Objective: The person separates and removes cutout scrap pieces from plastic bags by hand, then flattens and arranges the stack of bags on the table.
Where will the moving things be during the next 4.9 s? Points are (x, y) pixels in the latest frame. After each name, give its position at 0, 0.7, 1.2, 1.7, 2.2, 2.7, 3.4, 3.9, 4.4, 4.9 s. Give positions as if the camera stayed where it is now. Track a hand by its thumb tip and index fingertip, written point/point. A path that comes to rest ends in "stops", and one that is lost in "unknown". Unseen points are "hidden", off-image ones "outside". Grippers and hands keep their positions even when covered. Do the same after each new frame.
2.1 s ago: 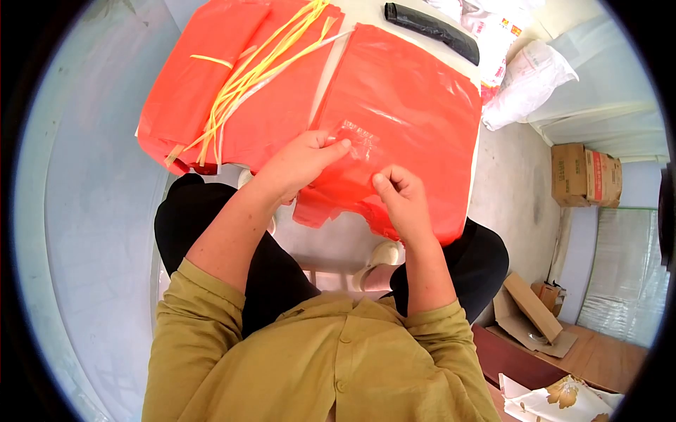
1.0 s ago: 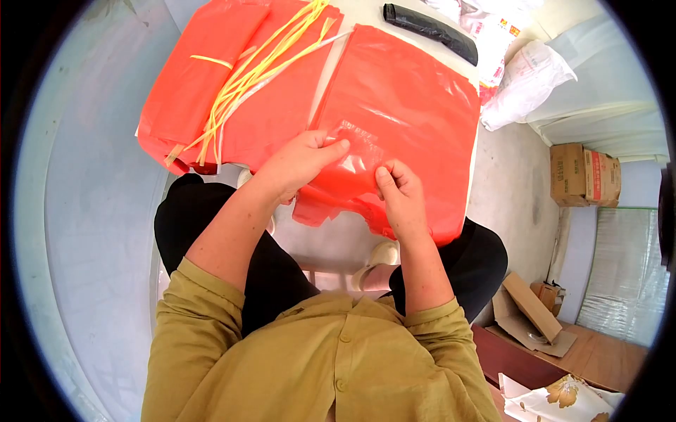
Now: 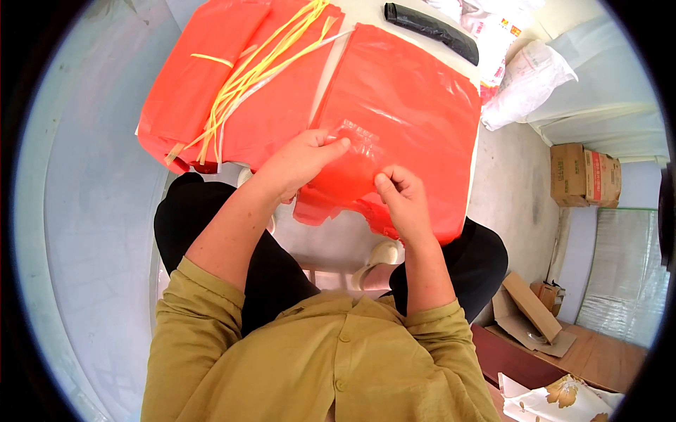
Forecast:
left hand: (345, 143)/(344, 150) (350, 148)/(347, 153) (350, 150)/(345, 152) (346, 142)/(346, 150) (356, 159)/(345, 169) (350, 146)/(355, 150) (345, 140)/(352, 142) (348, 145)/(352, 150) stops
right hand: (374, 179)/(373, 189) (371, 169)/(374, 181) (370, 176)/(372, 190) (368, 176)/(367, 183) (369, 157)/(365, 170) (371, 160)/(363, 164) (369, 199)/(366, 198) (376, 163)/(375, 177) (368, 199)/(362, 201) (370, 172)/(370, 181)

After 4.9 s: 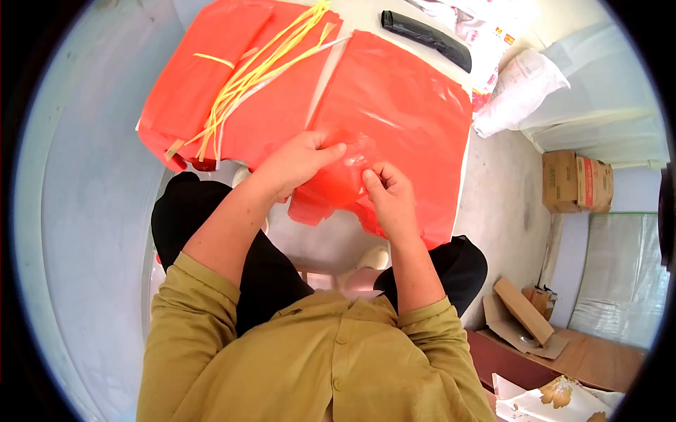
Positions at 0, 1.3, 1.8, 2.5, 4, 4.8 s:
left hand: (342, 147)/(345, 152) (344, 147)/(350, 148) (335, 144)/(338, 150) (341, 150)/(345, 148) (339, 137)/(343, 145) (332, 123)/(339, 155)
right hand: (364, 172)/(363, 181) (363, 203)/(363, 206) (361, 163)/(357, 169) (359, 161)/(363, 174) (358, 169)/(355, 171) (344, 214)/(342, 209)

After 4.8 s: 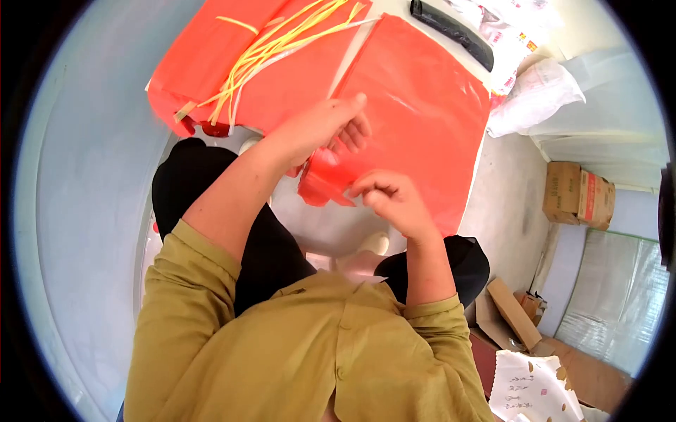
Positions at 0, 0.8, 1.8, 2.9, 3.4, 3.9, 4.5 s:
left hand: (362, 98)/(364, 131) (359, 164)/(382, 131) (369, 151)/(384, 121) (379, 120)/(385, 85) (389, 131)/(401, 97) (390, 144)/(397, 107) (378, 141)/(376, 103)
right hand: (363, 193)/(360, 187) (402, 161)/(421, 138) (411, 144)/(431, 120) (456, 160)/(474, 148) (421, 177)/(436, 148) (494, 239)/(504, 236) (505, 269)/(508, 264)

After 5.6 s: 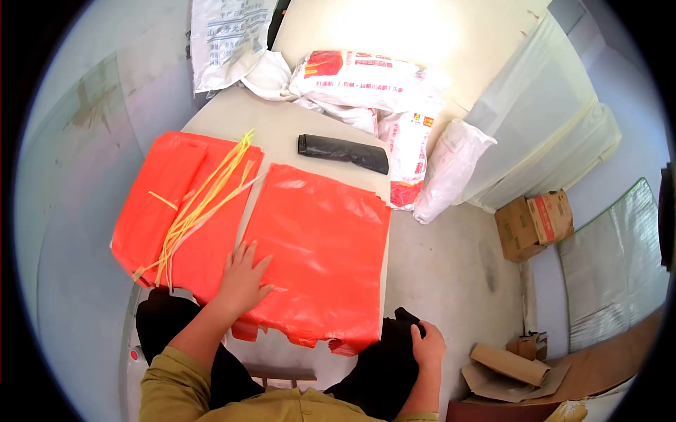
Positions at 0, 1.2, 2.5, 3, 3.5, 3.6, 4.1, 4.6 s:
left hand: (271, 288)/(268, 256) (269, 290)/(268, 259) (263, 283)/(264, 285) (251, 269)/(238, 248) (256, 267)/(241, 244) (257, 268)/(243, 245) stops

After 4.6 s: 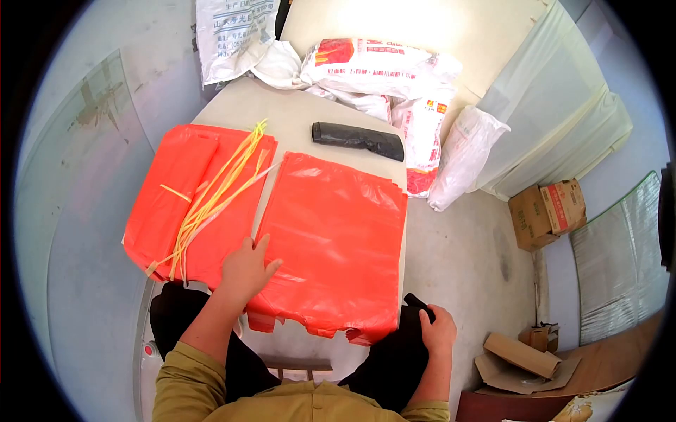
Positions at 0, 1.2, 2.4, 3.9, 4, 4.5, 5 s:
left hand: (277, 262)/(263, 236) (275, 263)/(261, 237) (274, 265)/(261, 240) (322, 310)/(331, 291) (330, 323)/(337, 308) (336, 332)/(350, 321) (335, 332)/(353, 318)

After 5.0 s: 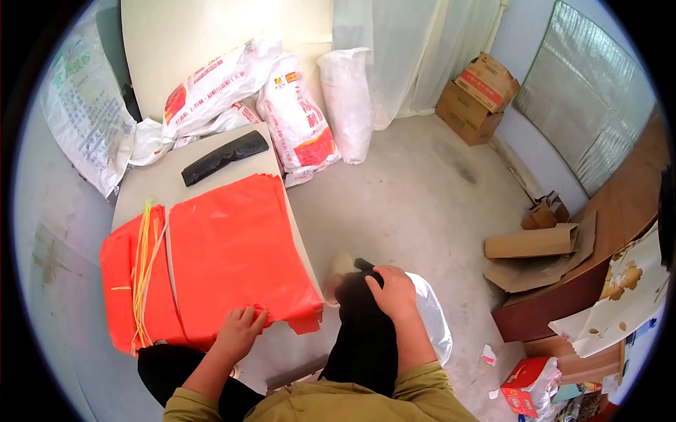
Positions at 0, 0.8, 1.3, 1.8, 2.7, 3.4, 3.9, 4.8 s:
left hand: (259, 332)/(263, 313) (260, 338)/(262, 316) (244, 346)/(239, 338) (237, 342)/(238, 340) (244, 349)/(237, 340) (231, 335)/(235, 341) (226, 338)/(239, 336) (173, 327)/(181, 319)
right hand: (369, 277)/(377, 268) (366, 278)/(371, 269) (360, 278)/(367, 269) (321, 298)/(321, 285) (256, 324)/(247, 321) (250, 323)/(248, 320) (247, 326)/(242, 318) (245, 309)/(257, 317)

